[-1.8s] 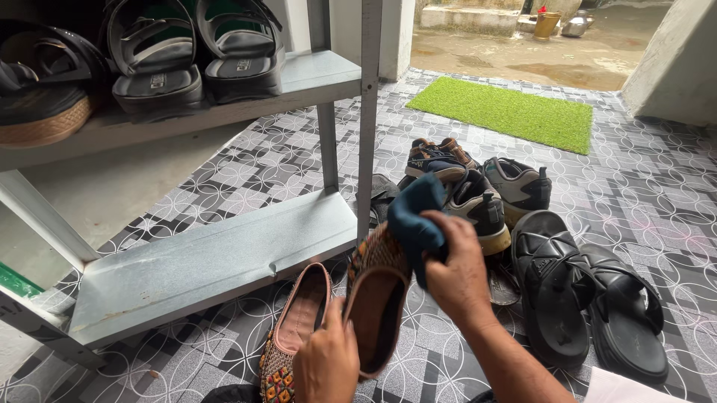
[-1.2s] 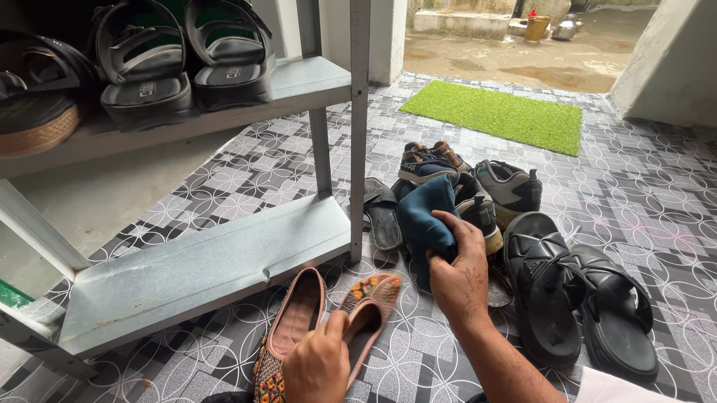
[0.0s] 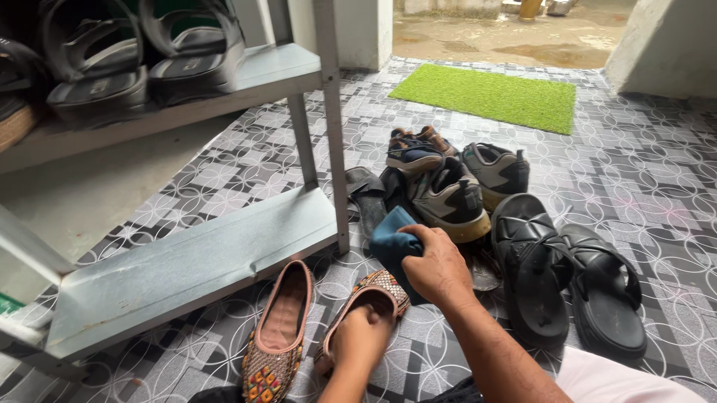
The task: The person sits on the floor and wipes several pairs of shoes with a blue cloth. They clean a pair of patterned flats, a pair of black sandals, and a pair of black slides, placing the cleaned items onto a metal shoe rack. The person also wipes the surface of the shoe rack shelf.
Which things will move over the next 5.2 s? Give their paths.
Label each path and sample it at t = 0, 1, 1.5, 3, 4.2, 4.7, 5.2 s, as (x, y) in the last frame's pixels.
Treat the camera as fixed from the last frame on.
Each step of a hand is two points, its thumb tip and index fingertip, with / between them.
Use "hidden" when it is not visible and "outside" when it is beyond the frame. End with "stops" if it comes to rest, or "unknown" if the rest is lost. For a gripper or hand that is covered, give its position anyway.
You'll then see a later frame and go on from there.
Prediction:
patterned beaded flat shoe: (367, 311) (320, 280) (299, 284) (340, 319) (364, 340) (372, 339) (371, 317)
blue cloth: (395, 246) (534, 211) (503, 218) (335, 294) (349, 312) (351, 316) (289, 328)
left hand: (380, 318)/(374, 323) (279, 284)/(300, 265) (257, 289)/(280, 267) (337, 341)/(305, 304) (333, 340)/(334, 315) (338, 343)/(337, 323) (334, 347)/(331, 343)
right hand: (414, 262)/(403, 232) (435, 229)/(437, 199) (422, 234)/(422, 203) (366, 312)/(348, 283) (384, 327)/(375, 326) (393, 318)/(370, 312) (372, 319)/(356, 319)

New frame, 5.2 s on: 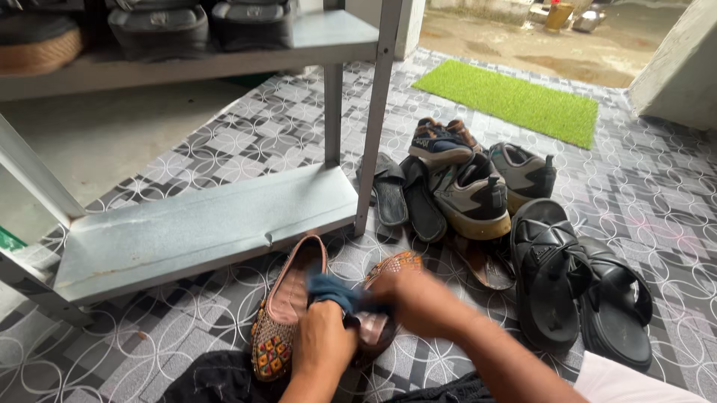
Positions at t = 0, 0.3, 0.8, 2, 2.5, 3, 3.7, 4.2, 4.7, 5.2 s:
patterned beaded flat shoe: (383, 300) (365, 288) (370, 260) (413, 238) (408, 235) (351, 286) (349, 315) (330, 294) (323, 336) (289, 304)
patterned beaded flat shoe: (287, 307) (287, 307) (287, 307) (287, 307) (298, 294) (297, 299) (299, 298) (308, 247) (340, 284) (337, 282)
blue cloth: (336, 293) (429, 233) (458, 339) stops
left hand: (345, 325)/(341, 320) (338, 306)/(334, 295) (365, 309)/(368, 280) (333, 316)/(336, 296) (315, 329)/(308, 313) (301, 314)/(308, 305) (337, 315)/(310, 324) (311, 274)/(310, 267) (316, 282)/(324, 275) (336, 340)/(339, 289)
right hand: (388, 302)/(371, 300) (467, 256)/(444, 233) (416, 238)/(384, 252) (457, 228)/(429, 216) (454, 208)/(424, 202) (341, 324)/(345, 303) (349, 315)/(345, 294) (386, 280)/(376, 281) (366, 306)/(353, 293) (355, 339)/(347, 317)

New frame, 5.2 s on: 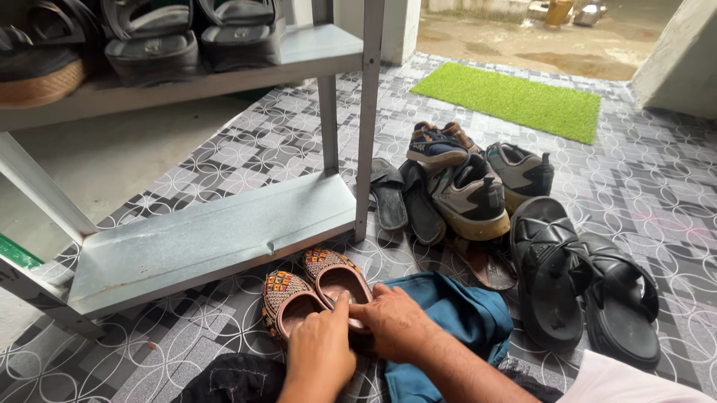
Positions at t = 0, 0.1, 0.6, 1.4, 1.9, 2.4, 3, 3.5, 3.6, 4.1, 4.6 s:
patterned beaded flat shoe: (294, 309) (293, 301) (298, 296) (308, 274) (238, 180) hidden hidden hidden hidden hidden outside
patterned beaded flat shoe: (339, 287) (341, 283) (349, 285) (352, 262) (333, 169) hidden hidden hidden hidden hidden outside
left hand: (340, 343)/(342, 294) (331, 339)/(340, 290) (329, 346)/(332, 303) (339, 315)/(321, 212) (326, 273)/(277, 105) unknown
right hand: (359, 342)/(350, 321) (363, 344)/(345, 321) (350, 364)/(341, 340) (357, 264)/(348, 254) (323, 172)/(297, 127) unknown

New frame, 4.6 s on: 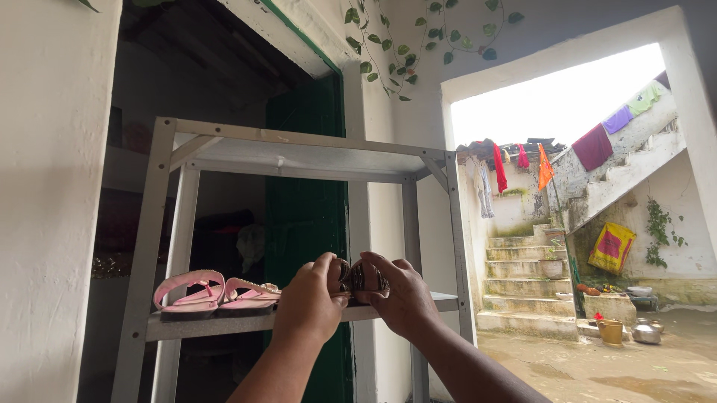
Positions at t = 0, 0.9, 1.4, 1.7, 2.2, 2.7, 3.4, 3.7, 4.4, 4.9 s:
left hand: (345, 300)/(328, 254) (318, 323)/(315, 286) (406, 391)/(390, 344) outside outside outside outside outside outside outside
right hand: (361, 298)/(362, 251) (379, 345)/(370, 284) (415, 395)/(406, 337) outside outside outside outside outside outside outside

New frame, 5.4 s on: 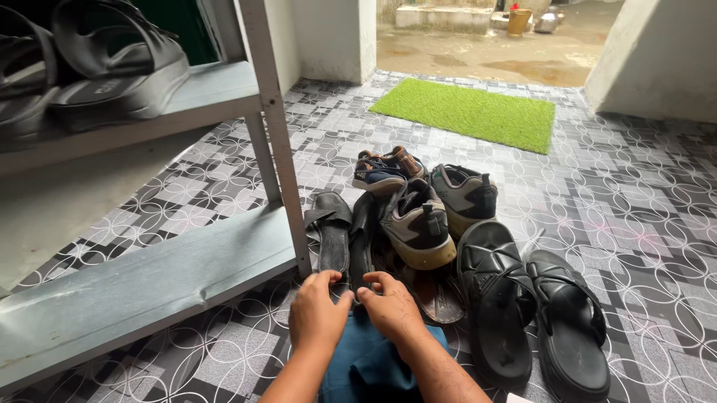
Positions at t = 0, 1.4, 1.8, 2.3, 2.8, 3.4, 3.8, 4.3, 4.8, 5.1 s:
blue cloth: (370, 360) (370, 360) (370, 360) (381, 398) (363, 349) (255, 365) (300, 372) (303, 375) (270, 379) (304, 358)
thin black cross-strap slide: (332, 233) (271, 301) stops
thin black cross-strap slide: (362, 241) (296, 331) (281, 362) (256, 387) outside stops
left hand: (349, 292)/(336, 276) (258, 372)/(252, 341) (223, 392)/(226, 378) (296, 388)/(284, 353) outside/(327, 316) (225, 369)/(243, 361) outside/(270, 370) (299, 388)/(286, 330) (255, 356)/(272, 327) (271, 375)/(263, 308)
right hand: (362, 290)/(368, 277) (328, 327)/(334, 319) (354, 381)/(365, 374) (403, 381)/(373, 327) (364, 317)/(353, 307) (301, 383)/(268, 312) (352, 339)/(331, 310) (323, 336)/(305, 310) outside/(239, 318) (337, 340)/(307, 317)

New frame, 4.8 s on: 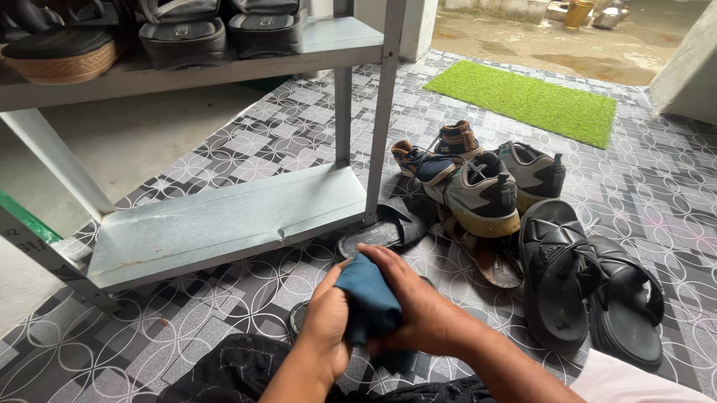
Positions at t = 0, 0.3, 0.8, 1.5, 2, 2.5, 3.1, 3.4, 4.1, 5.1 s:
blue cloth: (370, 300) (393, 290) (380, 274) (421, 284) (400, 279) (357, 291) (395, 269) (367, 277) (420, 235) (392, 231)
thin black cross-strap slide: (308, 319) (308, 319) (308, 319) (308, 319) (327, 309) (302, 317) (345, 291) (339, 314) (339, 302) (364, 294)
left hand: (350, 282)/(362, 262) (363, 299)/(355, 244) (350, 269)/(385, 270) (348, 271)/(370, 300) (351, 268)/(358, 285) (293, 251)/(362, 263) (275, 252)/(343, 259) (256, 255)/(350, 262) (390, 292)/(397, 283) (343, 262)/(379, 259)
right hand: (365, 351)/(356, 241) (424, 278)/(398, 255) (376, 315)/(362, 244) (406, 285)/(411, 271) (391, 293)/(387, 271) (373, 326)/(347, 281) (398, 291)/(379, 257) (387, 312)/(360, 296) (423, 264)/(408, 227) (409, 240)/(397, 230)

